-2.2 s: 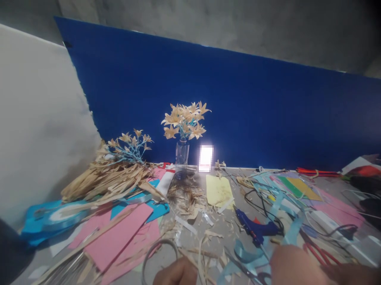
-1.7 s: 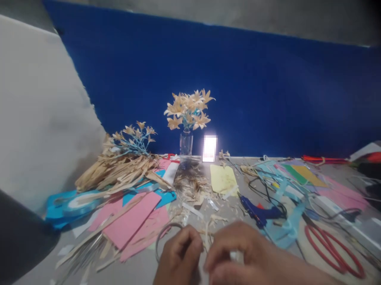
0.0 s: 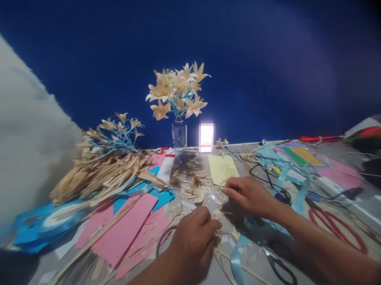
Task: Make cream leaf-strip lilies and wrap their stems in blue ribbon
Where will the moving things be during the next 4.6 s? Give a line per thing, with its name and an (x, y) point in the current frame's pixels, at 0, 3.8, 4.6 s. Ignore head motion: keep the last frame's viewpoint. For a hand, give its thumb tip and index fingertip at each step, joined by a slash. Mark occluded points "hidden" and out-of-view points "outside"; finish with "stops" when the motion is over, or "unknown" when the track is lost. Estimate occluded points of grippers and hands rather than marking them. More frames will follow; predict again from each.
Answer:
single cream lily with blue stem: (221, 144) (221, 144) (243, 148)
left hand: (210, 234)/(221, 233) (225, 186)/(224, 195) (262, 141)/(256, 142)
right hand: (223, 191)/(228, 199) (291, 114)/(294, 117) unknown

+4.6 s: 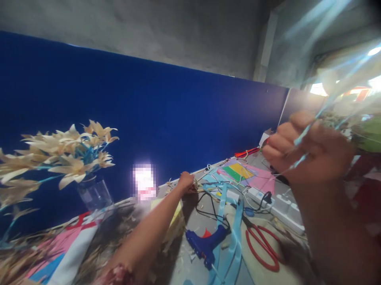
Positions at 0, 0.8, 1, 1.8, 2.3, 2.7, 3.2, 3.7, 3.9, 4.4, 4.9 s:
cream lily sprig with blue-wrapped stem: (321, 119) (157, 230) (146, 232) outside outside outside outside outside outside outside outside
single cream lily with blue stem: (189, 182) (114, 241) (105, 261) outside outside outside outside outside outside outside outside
left hand: (200, 173)/(197, 174) (113, 279)/(117, 284) outside outside outside outside outside outside outside outside outside
right hand: (296, 128)/(301, 138) outside/(127, 260) outside/(128, 270) outside outside outside outside outside outside outside outside

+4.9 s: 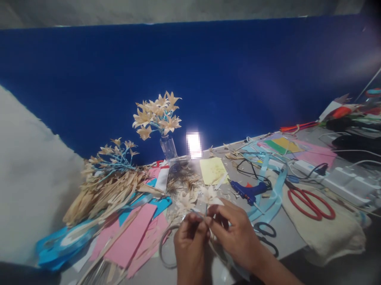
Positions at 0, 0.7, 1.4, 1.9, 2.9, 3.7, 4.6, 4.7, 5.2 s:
cream lily sprig with blue-wrapped stem: (208, 199) (197, 198) (201, 196) (200, 195) (183, 201) (192, 199) (183, 183) (188, 172) (196, 162)
single cream lily with blue stem: (188, 203) (181, 199) (187, 197) (188, 199) (176, 202) (181, 196) (171, 176) (170, 174) (178, 163)
left hand: (205, 219)/(200, 222) (200, 215)/(195, 220) (203, 216)/(196, 212) (203, 214)/(196, 216) (189, 213)/(183, 216) (205, 209)/(196, 210) unknown
right hand: (210, 216)/(209, 223) (208, 224)/(206, 223) (207, 219)/(207, 227) (207, 215)/(206, 224) (220, 216)/(219, 226) (222, 218)/(218, 221) (206, 221)/(204, 214) (201, 208)/(203, 204) (198, 178)/(199, 181)

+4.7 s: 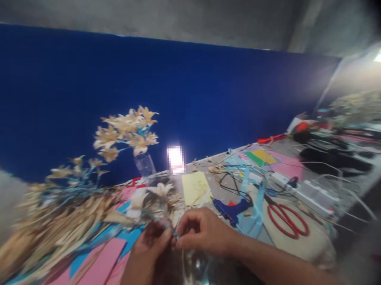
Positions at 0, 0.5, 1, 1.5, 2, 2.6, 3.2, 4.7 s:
cream lily sprig with blue-wrapped stem: (163, 201) (175, 187) (171, 193) (185, 180) (195, 181) (193, 183) stops
single cream lily with blue stem: (141, 207) (154, 189) (156, 186) (165, 184) (174, 189) (173, 194) (174, 192) (189, 184)
left hand: (174, 230)/(167, 229) (176, 204)/(174, 201) (175, 195)/(171, 197) (180, 196)/(173, 195) (185, 200)/(177, 201) (184, 206)/(180, 203) (184, 204)/(177, 198) (194, 207)/(195, 206)
right hand: (176, 251)/(180, 243) (175, 208)/(177, 212) (180, 207)/(182, 213) (183, 198)/(183, 203) (186, 197)/(190, 207) (186, 200)/(188, 205) (185, 201)/(183, 199) (190, 192)/(193, 200)

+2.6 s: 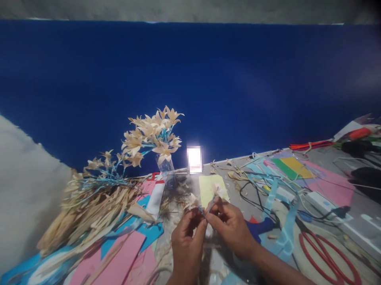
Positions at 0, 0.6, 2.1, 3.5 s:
single cream lily with blue stem: (193, 203) (194, 201) (211, 195) (215, 189)
left hand: (204, 219)/(199, 212) (205, 218)/(197, 208) (216, 224)/(216, 222) (209, 220)/(207, 211)
right hand: (207, 214)/(208, 220) (207, 218)/(203, 211) (212, 207)/(214, 215) (217, 200)/(218, 207)

